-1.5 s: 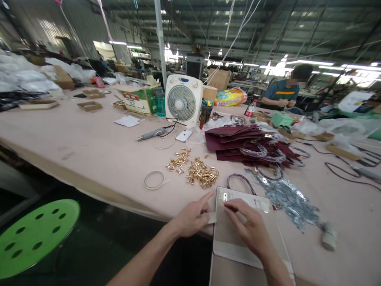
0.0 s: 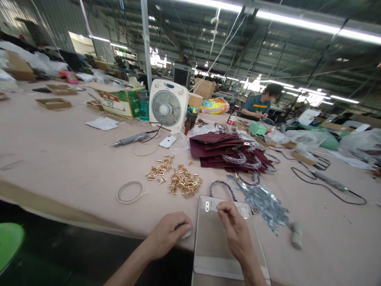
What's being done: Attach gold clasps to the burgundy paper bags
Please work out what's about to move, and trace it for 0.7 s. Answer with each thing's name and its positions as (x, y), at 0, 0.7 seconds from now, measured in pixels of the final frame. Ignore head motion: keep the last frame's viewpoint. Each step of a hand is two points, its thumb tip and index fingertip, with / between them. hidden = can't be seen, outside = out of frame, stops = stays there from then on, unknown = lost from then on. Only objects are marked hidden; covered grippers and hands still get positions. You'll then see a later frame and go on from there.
right hand: (219, 212)/(217, 213) (208, 201)/(207, 206)

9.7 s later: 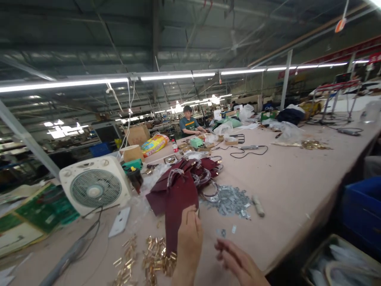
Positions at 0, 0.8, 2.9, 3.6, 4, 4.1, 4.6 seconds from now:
burgundy bag panel with handle: (180, 211) (231, 225) outside (230, 285) (230, 285) (230, 285) outside
small gold clasp: hidden hidden hidden hidden hidden (175, 260) (213, 243)
left hand: (195, 216)/(199, 210) (219, 276)/(218, 259) outside/(199, 272) outside/(203, 272) outside/(204, 277) outside/(205, 277) (203, 285)/(204, 272)
right hand: (224, 254)/(216, 243) (251, 223)/(248, 213) (242, 255)/(241, 239) (173, 276)/(168, 281) (172, 267)/(169, 273) (177, 258)/(173, 262) (213, 244)/(214, 240)

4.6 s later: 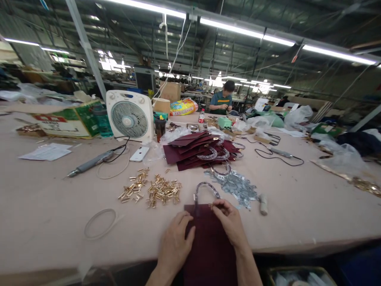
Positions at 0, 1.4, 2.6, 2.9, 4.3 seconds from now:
small gold clasp: (211, 207) (205, 213) (203, 210) (201, 209) hidden
left hand: (190, 228)/(194, 220) (192, 209)/(191, 203) (193, 205)/(194, 202) (194, 206)/(194, 203) unknown
right hand: (212, 207)/(213, 206) (206, 216)/(206, 208) (203, 213)/(204, 208) (201, 211)/(201, 207) (173, 200)/(172, 201)

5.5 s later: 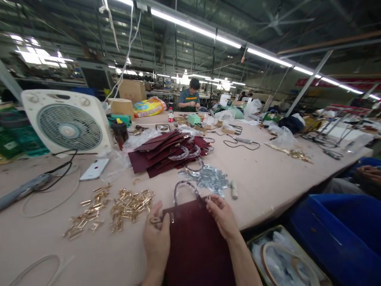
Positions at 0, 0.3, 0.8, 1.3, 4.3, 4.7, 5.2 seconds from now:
burgundy bag panel with handle: (196, 245) (198, 246) (199, 247) (203, 246) (167, 239) stops
small gold clasp: (208, 199) (213, 201) (209, 205) (211, 201) (207, 209) stops
thin roll of tape: (35, 274) (35, 274) (35, 274) (35, 274) (35, 274) (31, 284) (49, 284)
left hand: (166, 212)/(163, 204) (197, 198)/(205, 197) (206, 201)/(208, 201) (204, 194)/(204, 192) outside outside/(56, 268) (70, 278)/(83, 273)
right hand: (210, 200)/(209, 198) (216, 201)/(215, 200) (209, 207)/(209, 208) (210, 201)/(210, 202) (72, 268)/(45, 275) (63, 275)/(59, 278) (92, 269)/(81, 278)

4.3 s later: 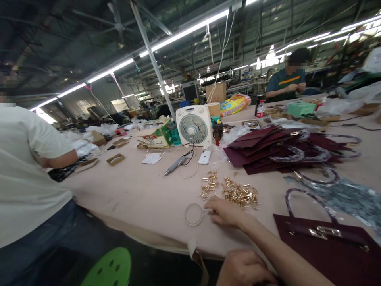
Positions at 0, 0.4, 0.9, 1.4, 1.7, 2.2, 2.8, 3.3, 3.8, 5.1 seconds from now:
small gold clasp: hidden hidden hidden hidden hidden hidden (229, 173) (307, 205) (305, 206) (299, 204)
thin roll of tape: (193, 214) (194, 211) (201, 217) (200, 218) (198, 217) (194, 215) stops
left hand: (268, 279)/(265, 275) (205, 220)/(206, 210) (215, 221)/(219, 223) (215, 220)/(219, 223) (208, 214)/(213, 199) (232, 180)/(232, 179) (231, 176)/(232, 171) (307, 207)/(300, 199) (302, 208)/(298, 200) (302, 208)/(296, 198)
right hand: (216, 216)/(205, 211) (211, 217)/(208, 217) (224, 224)/(219, 226) (223, 240)/(218, 244) (280, 211)/(280, 210) (306, 211)/(302, 211) (308, 210)/(303, 208) (330, 211)/(319, 204) (318, 209)/(309, 202) unknown

